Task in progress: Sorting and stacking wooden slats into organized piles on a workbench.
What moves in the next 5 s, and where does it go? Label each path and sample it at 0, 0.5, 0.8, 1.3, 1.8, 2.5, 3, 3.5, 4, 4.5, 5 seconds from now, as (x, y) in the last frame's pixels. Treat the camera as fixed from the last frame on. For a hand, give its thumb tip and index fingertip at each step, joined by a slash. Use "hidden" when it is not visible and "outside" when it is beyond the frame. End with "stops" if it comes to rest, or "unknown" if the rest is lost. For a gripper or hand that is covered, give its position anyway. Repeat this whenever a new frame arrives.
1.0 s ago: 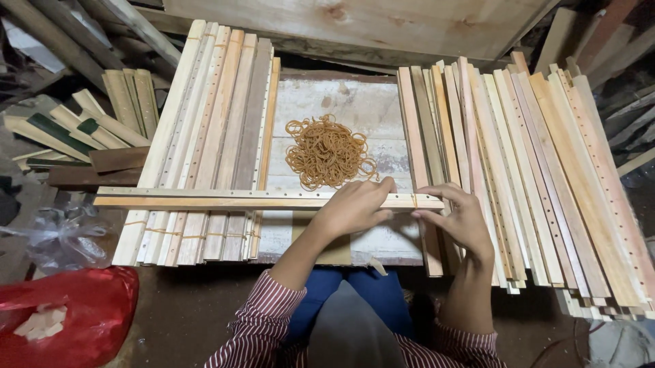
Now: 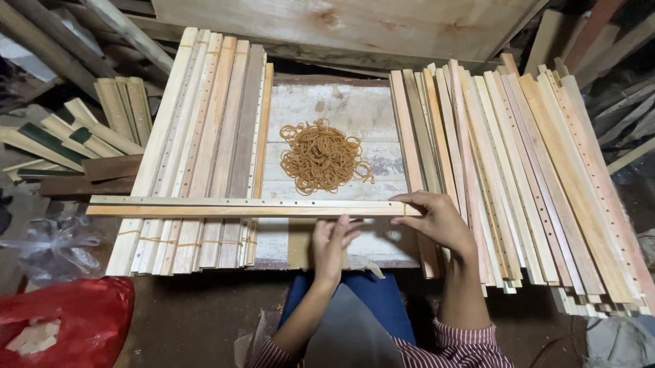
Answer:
bundle of perforated wooden slats: (256, 208) (255, 206) (241, 183) (379, 129) (428, 182) (233, 178) (235, 178) (239, 179) stops
tan rubber band: hidden hidden hidden hidden hidden hidden hidden hidden hidden (400, 178) (353, 196)
left hand: (348, 214)/(347, 217) (337, 213)/(333, 211) (350, 208)/(340, 200) (378, 199)/(361, 171) (370, 227)/(371, 201) (181, 197)/(193, 174) (345, 173)/(340, 165) (342, 177)/(342, 170) (343, 175)/(345, 168) (349, 190)/(345, 173) (355, 186)/(355, 166)
right hand: (395, 222)/(392, 199) (395, 228)/(389, 205) (397, 242)/(390, 223) (392, 210)/(371, 200) (460, 167)/(456, 153) (388, 165)/(395, 157) (422, 170)/(399, 154) (343, 181)/(342, 173) (372, 168)/(373, 159) (385, 198)/(395, 157) (349, 234)/(345, 234)

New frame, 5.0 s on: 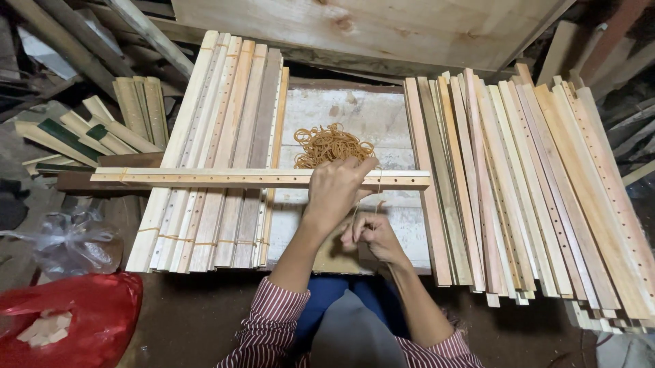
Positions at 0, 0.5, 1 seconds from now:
tan rubber band: (368, 199) (399, 202) hidden
left hand: (369, 190)/(371, 169) (374, 186)/(371, 177) (377, 197)/(376, 184)
right hand: (363, 237)/(358, 237) (453, 201)/(433, 174) (419, 189)/(405, 170)

